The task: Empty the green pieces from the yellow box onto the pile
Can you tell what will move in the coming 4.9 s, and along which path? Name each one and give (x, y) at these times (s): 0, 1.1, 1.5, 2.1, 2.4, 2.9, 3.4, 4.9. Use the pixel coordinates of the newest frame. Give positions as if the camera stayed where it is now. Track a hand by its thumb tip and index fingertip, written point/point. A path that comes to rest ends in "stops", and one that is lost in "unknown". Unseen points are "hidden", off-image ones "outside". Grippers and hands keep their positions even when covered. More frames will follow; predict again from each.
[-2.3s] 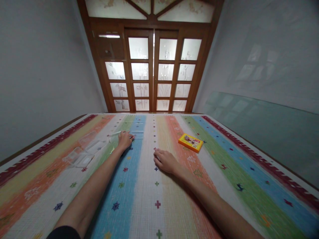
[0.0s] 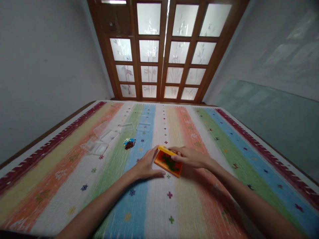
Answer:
yellow hinged box: (168, 161) (167, 161) (139, 134) (112, 125) (118, 126) (124, 126) (130, 126) (162, 149)
small green pieces: (169, 163) (168, 171) (144, 142) (122, 137) (124, 137) (127, 140) stops
left hand: (164, 176)/(160, 147) (154, 165)/(157, 150) (131, 143)/(129, 132) (114, 139)/(109, 129) (116, 142)/(115, 131) (118, 143)/(120, 137) (117, 144)/(121, 140) (148, 150)/(147, 138)
right hand: (171, 157)/(167, 152) (174, 142)/(173, 141) (178, 146)/(176, 145) (177, 149)/(176, 149) (177, 149)/(176, 150) (177, 149)/(176, 150) (177, 149)/(177, 150) (168, 168)/(170, 172)

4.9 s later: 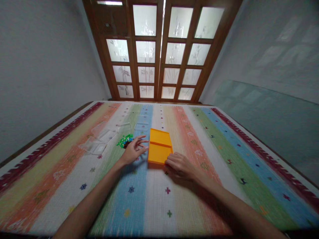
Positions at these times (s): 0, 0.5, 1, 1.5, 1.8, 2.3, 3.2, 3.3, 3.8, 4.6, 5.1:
yellow hinged box: (160, 147) (167, 137) (161, 129) (160, 128) stops
small green pieces: (125, 140) (131, 136) (130, 135) (130, 136) (129, 138) stops
left hand: (147, 148)/(145, 137) (136, 140)/(131, 134) (131, 138)/(133, 135) (131, 139)/(132, 137) (131, 140)/(130, 135) (132, 140)/(128, 135) (132, 141)/(128, 134) (132, 141)/(128, 135) (133, 141)/(131, 136) (133, 140)/(134, 138) (122, 130)/(127, 132)
right hand: (166, 165)/(168, 169) (165, 149)/(167, 152) (158, 140)/(159, 142) (157, 139)/(158, 140) (158, 139)/(158, 140) (158, 139)/(158, 140) (158, 138)/(158, 139) (157, 138)/(158, 139) (157, 138)/(158, 139) (158, 136)/(159, 137) (161, 135)/(159, 135)

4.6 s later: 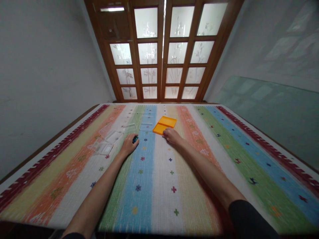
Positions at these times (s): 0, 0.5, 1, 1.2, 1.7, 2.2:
left hand: (138, 140)/(139, 138) (127, 131)/(132, 132) (138, 146)/(134, 136) (141, 142)/(139, 138) (137, 137)/(137, 136) (135, 134)/(136, 141)
right hand: (163, 136)/(163, 137) (165, 135)/(164, 135) (183, 150)/(180, 151) (189, 153)/(187, 154) stops

